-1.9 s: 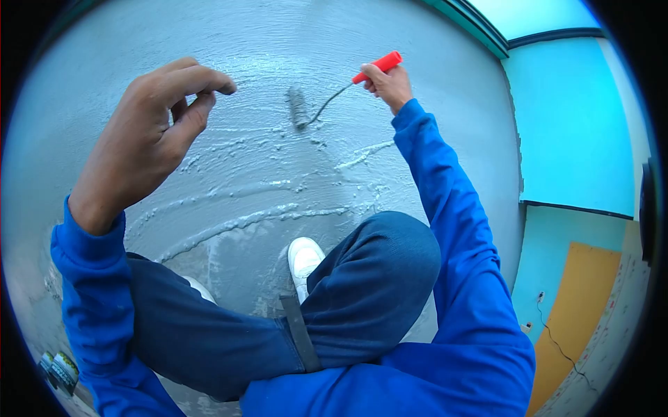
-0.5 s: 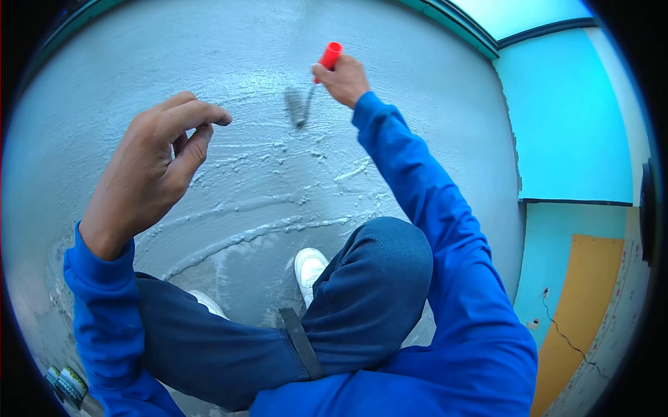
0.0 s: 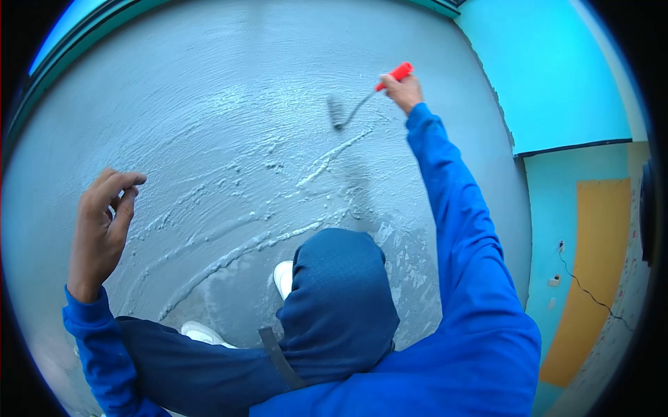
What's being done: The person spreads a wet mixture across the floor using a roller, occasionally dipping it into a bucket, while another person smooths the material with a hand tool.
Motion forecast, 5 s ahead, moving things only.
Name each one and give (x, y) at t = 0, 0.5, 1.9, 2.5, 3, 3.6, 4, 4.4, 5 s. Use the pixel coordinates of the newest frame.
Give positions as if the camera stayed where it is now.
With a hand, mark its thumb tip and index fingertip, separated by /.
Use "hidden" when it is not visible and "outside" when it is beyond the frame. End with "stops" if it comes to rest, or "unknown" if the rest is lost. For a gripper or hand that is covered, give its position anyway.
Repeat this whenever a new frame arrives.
small paint roller with red handle: (380, 87) (439, 107) (425, 126) (298, 161) (345, 158) (453, 159) (372, 195) (369, 195) (449, 195)
left hand: (129, 194)/(139, 183) (161, 185)/(169, 179) (132, 210)/(141, 200) (124, 219)/(133, 208) (121, 218)/(129, 208) (157, 205)/(166, 194) (145, 213)/(157, 202) (136, 222)/(149, 209) (157, 217)/(169, 206)
right hand: (382, 76)/(386, 85) (438, 98)/(445, 101) (425, 117)/(430, 124) (291, 161)/(301, 159) (351, 147)/(353, 150) (451, 156)/(455, 157) (370, 195)/(374, 193) (377, 187)/(376, 186) (447, 193)/(450, 193)

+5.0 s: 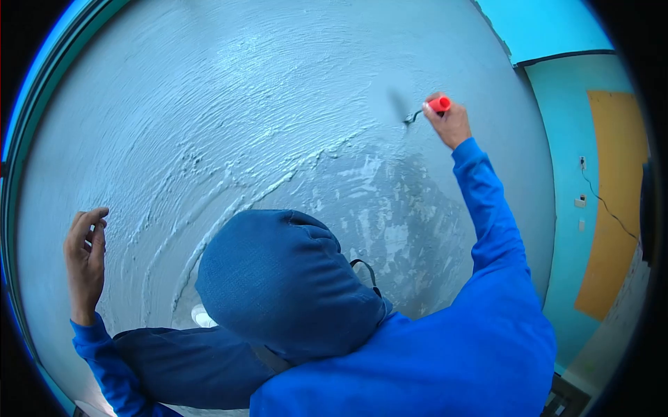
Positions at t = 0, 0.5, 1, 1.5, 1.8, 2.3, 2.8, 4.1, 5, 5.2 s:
small paint roller with red handle: (429, 107) (292, 194) (432, 116) (416, 119) (308, 188) (428, 126) (450, 135) (471, 96) (298, 173) (287, 176)
left hand: (99, 226)/(105, 213) (87, 287)/(90, 271) (93, 261)/(97, 247) (91, 260)/(95, 246) (88, 274)/(91, 259) (96, 261)/(100, 248) (98, 255)/(101, 241) (101, 247)/(104, 235) (93, 264)/(95, 250) (90, 262)/(94, 249)
right hand: (425, 106)/(430, 105) (294, 194)/(299, 188) (437, 109)/(438, 110) (411, 119)/(415, 116) (309, 191)/(314, 183) (433, 120)/(436, 118) (447, 135)/(451, 133) (468, 93)/(472, 92) (294, 175)/(300, 167) (295, 170)/(299, 165)

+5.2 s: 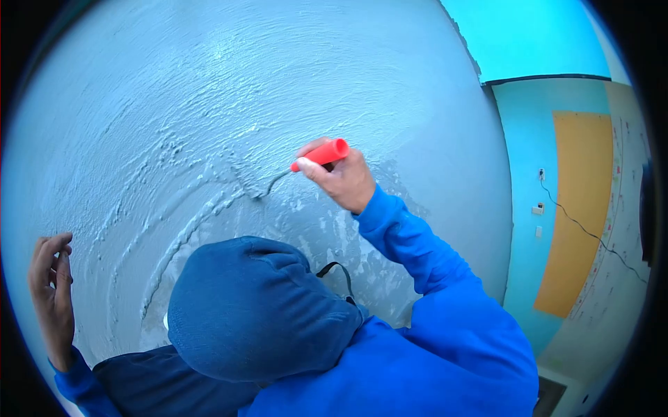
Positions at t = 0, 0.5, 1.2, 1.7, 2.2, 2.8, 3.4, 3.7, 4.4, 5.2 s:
small paint roller with red handle: (296, 167) (438, 96) (372, 90) (279, 90) (412, 50) (325, 20) (213, 29) (333, 0) (188, 12) (94, 115)
left hand: (62, 257)/(67, 240) (82, 232)/(87, 219) (80, 240)/(86, 226) (66, 257)/(70, 242) (75, 252)/(77, 241) (70, 255)/(72, 243) (58, 260)/(60, 247) (67, 244)/(69, 233) (61, 334)/(54, 310) (88, 410)/(74, 392)
right hand: (306, 161)/(308, 158) (438, 91)/(439, 91) (371, 85)/(376, 86) (283, 79)/(286, 83) (409, 44)/(416, 43) (315, 17)/(327, 17) (210, 16)/(223, 22) outside (178, 2)/(193, 2) (92, 98)/(99, 105)

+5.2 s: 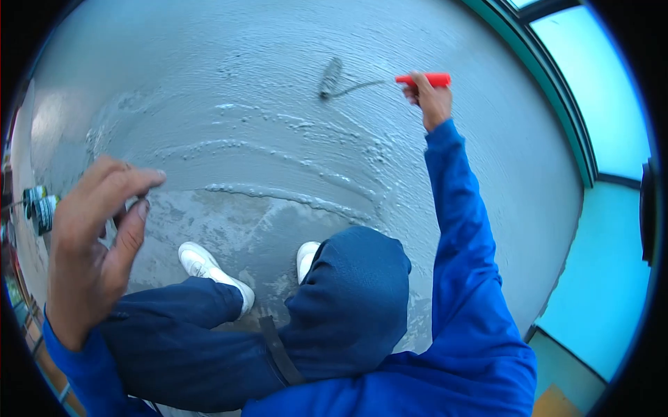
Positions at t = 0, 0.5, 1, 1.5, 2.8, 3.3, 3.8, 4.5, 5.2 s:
small paint roller with red handle: (400, 79) (507, 230) (371, 125) (305, 125) (260, 147) (221, 140) (364, 173) (422, 221) (233, 189)
left hand: (135, 209)/(154, 179) (188, 74)/(204, 58) (104, 171)/(108, 160) (114, 190)/(116, 181) (116, 230)/(119, 218) (60, 236)/(58, 225) (87, 183)/(89, 178) (74, 210)/(75, 207) (76, 218)/(79, 213)
right hand: (415, 72)/(409, 80) (520, 232)/(513, 228) (388, 122)/(379, 123) (320, 120)/(315, 124) (272, 138)/(273, 137) (231, 131)/(238, 118) (372, 184)/(366, 168) (428, 230)/(425, 218) (240, 196)/(238, 185)

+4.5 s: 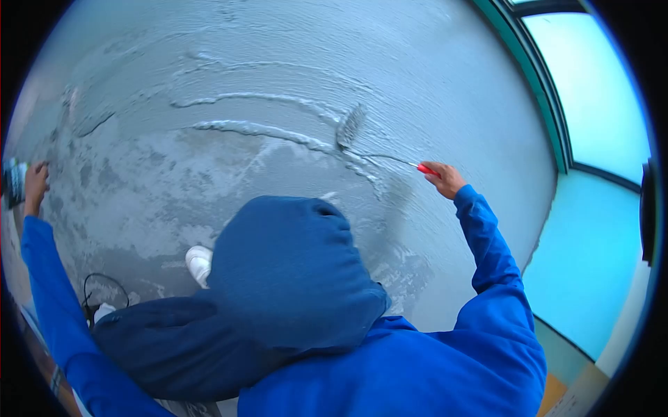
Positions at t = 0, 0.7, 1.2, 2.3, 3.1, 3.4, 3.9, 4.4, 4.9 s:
small paint roller with red handle: (421, 168) (231, 119) (420, 238) (328, 174) (396, 227) (445, 282) (433, 231) (225, 120) (393, 189)
right hand: (426, 176)/(423, 165) (239, 126)/(237, 116) (423, 248)/(422, 238) (335, 184)/(331, 172) (398, 234)/(396, 226) (446, 288)/(445, 284) (435, 237)/(433, 231) (231, 128)/(237, 124) (395, 196)/(394, 190)

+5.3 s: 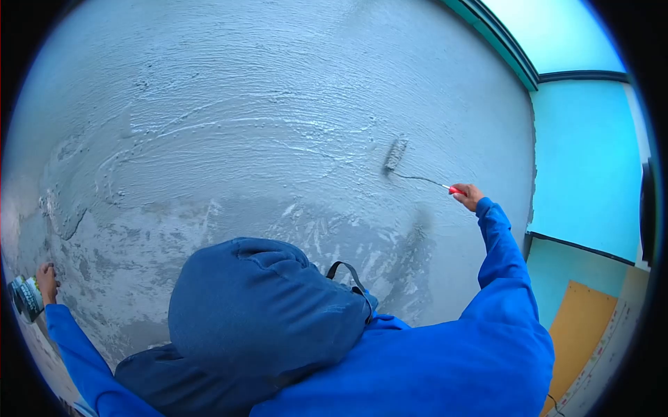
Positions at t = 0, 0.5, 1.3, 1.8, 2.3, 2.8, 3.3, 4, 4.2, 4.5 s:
small paint roller with red handle: (451, 189) (321, 130) (150, 175) (408, 192) (185, 165) (240, 183) (447, 227) (311, 152) (310, 139) (433, 158)
left hand: (49, 264)/(49, 260) (51, 275)/(53, 271) (55, 276)/(58, 274) (55, 268)/(57, 267) (54, 282)/(56, 278) (56, 276)/(58, 276) (53, 270)/(55, 266) (50, 278)/(52, 274) (49, 279)/(51, 278) (49, 271)/(51, 269)
right hand: (454, 196)/(450, 189) (326, 135)/(322, 129) (154, 181)/(155, 171) (412, 199)/(410, 189) (191, 168)/(190, 163) (247, 188)/(245, 180) (449, 233)/(447, 227) (316, 160)/(316, 152) (314, 145)/(314, 137) (434, 163)/(433, 159)

